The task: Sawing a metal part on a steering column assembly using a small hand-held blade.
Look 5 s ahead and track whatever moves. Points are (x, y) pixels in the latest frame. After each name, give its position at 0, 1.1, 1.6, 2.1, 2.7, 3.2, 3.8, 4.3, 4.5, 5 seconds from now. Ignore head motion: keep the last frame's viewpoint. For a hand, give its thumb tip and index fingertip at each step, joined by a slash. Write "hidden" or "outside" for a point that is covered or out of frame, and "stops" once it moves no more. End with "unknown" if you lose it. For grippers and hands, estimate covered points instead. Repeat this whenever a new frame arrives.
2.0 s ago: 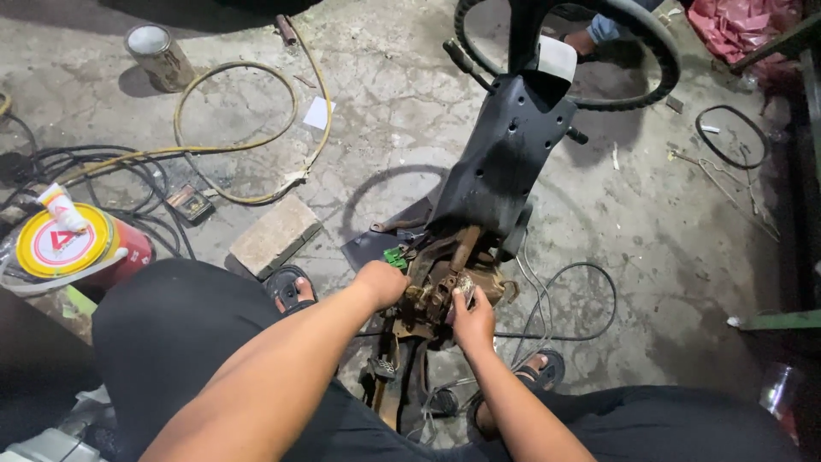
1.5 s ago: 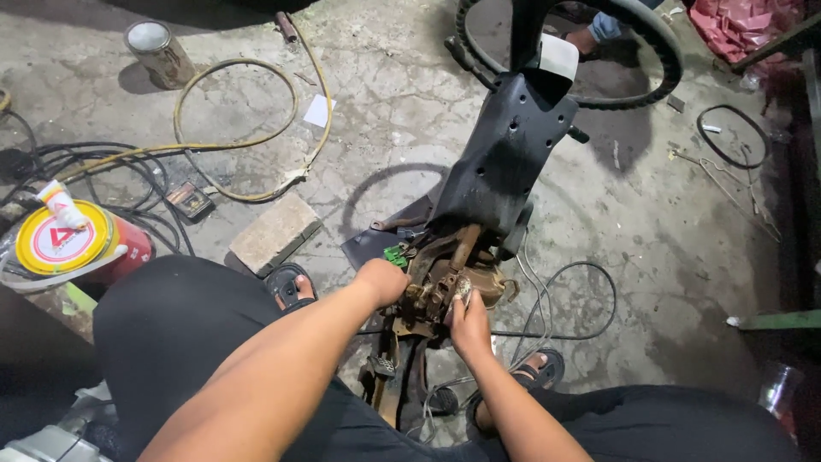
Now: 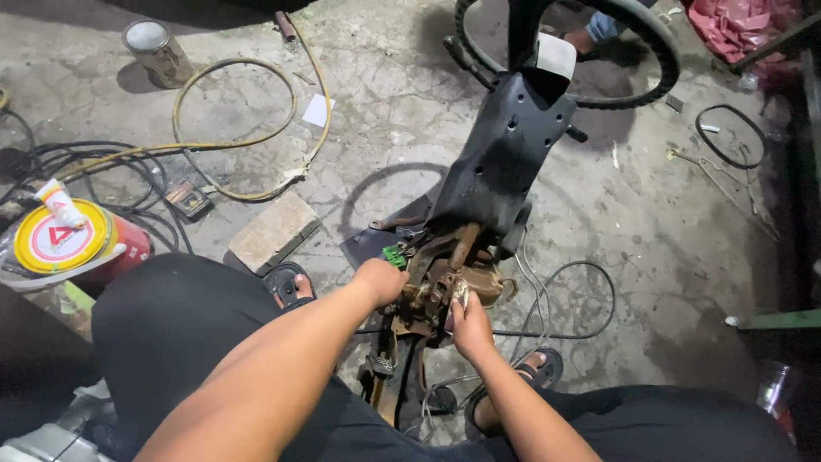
small pale blade or folded abrasive piece: (460, 294) (492, 284) (487, 283) (470, 282) (474, 282) (478, 288) (480, 286) (480, 283) (489, 283) (472, 262)
small brass wire brush: (409, 293) (407, 295) (408, 294) (408, 295) (408, 295) (403, 292) (383, 282) (383, 284) (378, 269) (397, 271)
left hand: (395, 281)/(397, 281) (393, 282)/(400, 279) (395, 283)/(398, 282) (395, 282)/(399, 280) (394, 282)/(401, 279) (389, 285)/(388, 282) (367, 267)/(361, 265) (368, 265)/(360, 264) (359, 256)/(350, 255) (380, 263)/(374, 268)
right hand: (452, 301)/(457, 308) (491, 298)/(499, 286) (486, 291)/(494, 289) (473, 294)/(472, 284) (474, 292)/(478, 286) (478, 292)/(482, 287) (480, 290)/(486, 287) (480, 290)/(485, 287) (487, 294)/(493, 289) (469, 277)/(474, 254)

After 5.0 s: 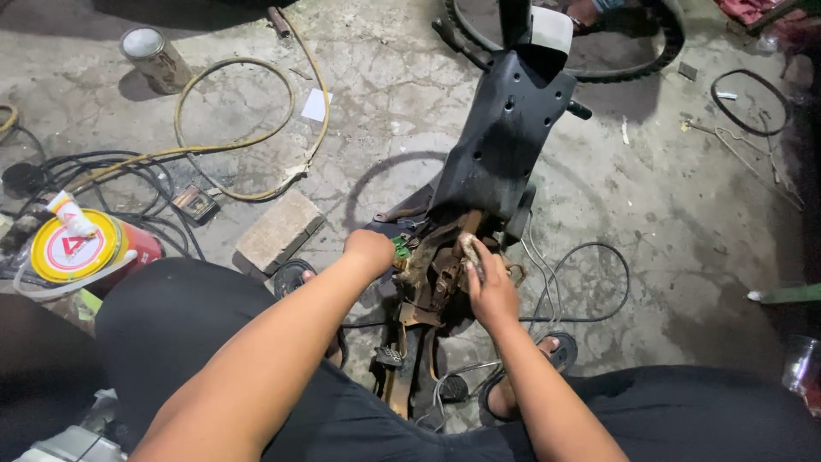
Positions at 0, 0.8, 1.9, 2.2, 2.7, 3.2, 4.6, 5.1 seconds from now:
small pale blade or folded abrasive piece: (471, 250) (467, 248) (464, 248) (473, 232) (467, 247) (458, 251) (472, 245) (479, 228)
right hand: (468, 266)/(473, 241) (464, 264)/(457, 242) (467, 265)/(458, 241) (471, 251)/(464, 229) (466, 267)/(457, 243) (456, 269)/(447, 246) (469, 262)/(474, 235) (480, 247)/(481, 220)

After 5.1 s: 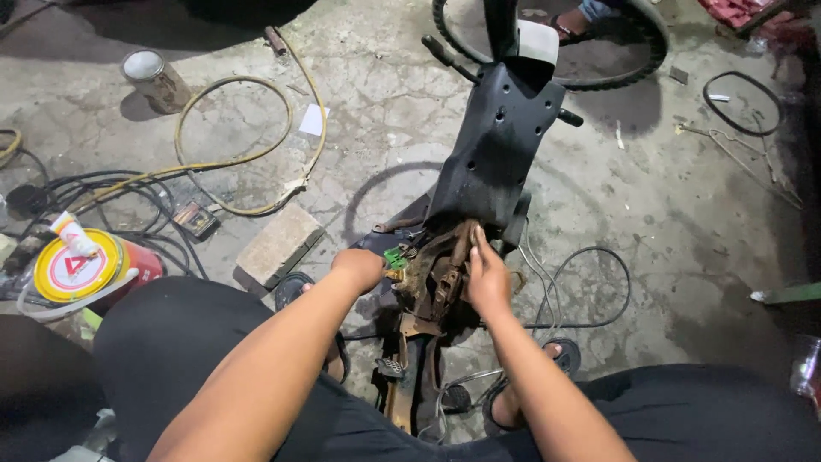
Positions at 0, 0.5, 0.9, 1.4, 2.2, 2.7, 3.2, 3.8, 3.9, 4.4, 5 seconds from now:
small pale blade or folded abrasive piece: (475, 236) (476, 240) (478, 236) (475, 242) (474, 244) (474, 259) (472, 269) (477, 240) (484, 233) (472, 239) (467, 237)
right hand: (476, 255)/(476, 229) (479, 254)/(479, 230) (479, 251)/(480, 228) (477, 261)/(480, 236) (476, 259)/(476, 234) (467, 280)/(468, 256) (463, 288)/(465, 262) (469, 260)/(468, 235) (474, 250)/(474, 225) (465, 260)/(461, 233) (468, 263)/(458, 240)

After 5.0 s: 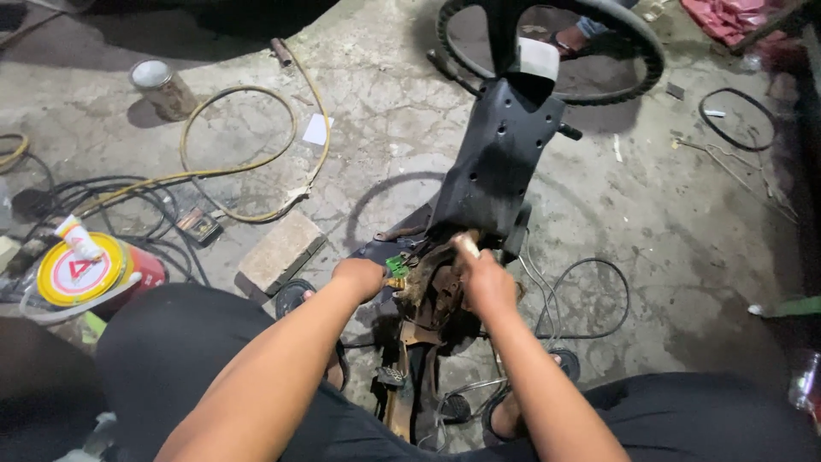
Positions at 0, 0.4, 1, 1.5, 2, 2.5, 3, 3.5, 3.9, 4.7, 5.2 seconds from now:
small pale blade or folded abrasive piece: (468, 246) (474, 246) (470, 274) (470, 269) (474, 267) (473, 265) (471, 279) (481, 260) (483, 250) (467, 250) (459, 267)
right hand: (469, 272)/(460, 249) (470, 264)/(462, 239) (458, 295)/(464, 264) (465, 286)/(472, 262) (470, 274)/(473, 258) (472, 270)/(473, 255) (465, 292)/(473, 264) (473, 278)/(477, 251) (473, 271)/(471, 244) (465, 271)/(455, 251) (456, 287)/(448, 266)

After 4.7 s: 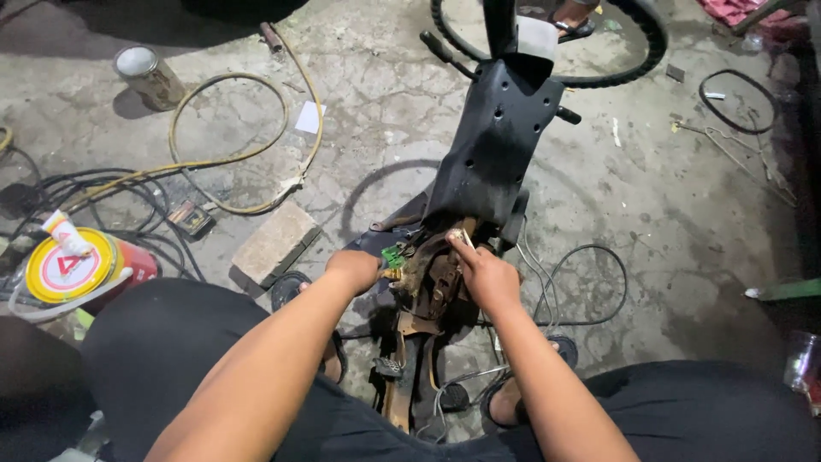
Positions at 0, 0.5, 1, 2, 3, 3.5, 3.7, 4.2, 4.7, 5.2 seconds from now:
small pale blade or folded abrasive piece: (462, 239) (454, 257) (456, 256) (483, 234) (468, 265) (467, 270) (468, 247) (465, 257) (457, 259) (471, 279)
right hand: (460, 261)/(450, 240) (451, 276)/(443, 256) (453, 277)/(446, 254) (471, 251)/(476, 222) (455, 287)/(461, 258) (455, 290)/(458, 259) (460, 268)/(458, 240) (460, 282)/(455, 253) (451, 283)/(446, 253) (466, 292)/(465, 276)

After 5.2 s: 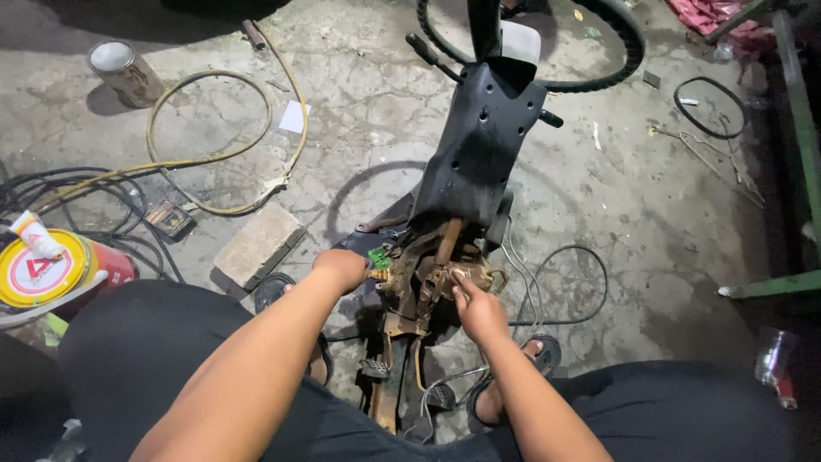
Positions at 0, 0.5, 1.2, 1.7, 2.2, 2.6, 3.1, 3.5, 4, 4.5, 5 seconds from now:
small pale blade or folded abrasive piece: (459, 277) (478, 272) (470, 266) (457, 271) (471, 282) (485, 275) (482, 274) (488, 293) (487, 295) (479, 297) (459, 295)
right hand: (454, 290)/(454, 274) (475, 284)/(472, 273) (470, 272)/(466, 265) (452, 284)/(448, 274) (463, 291)/(464, 279) (483, 291)/(485, 285) (484, 294)/(482, 281) (481, 297)/(485, 293) (483, 295)/(479, 301) (475, 292)/(473, 295) (438, 304)/(463, 284)

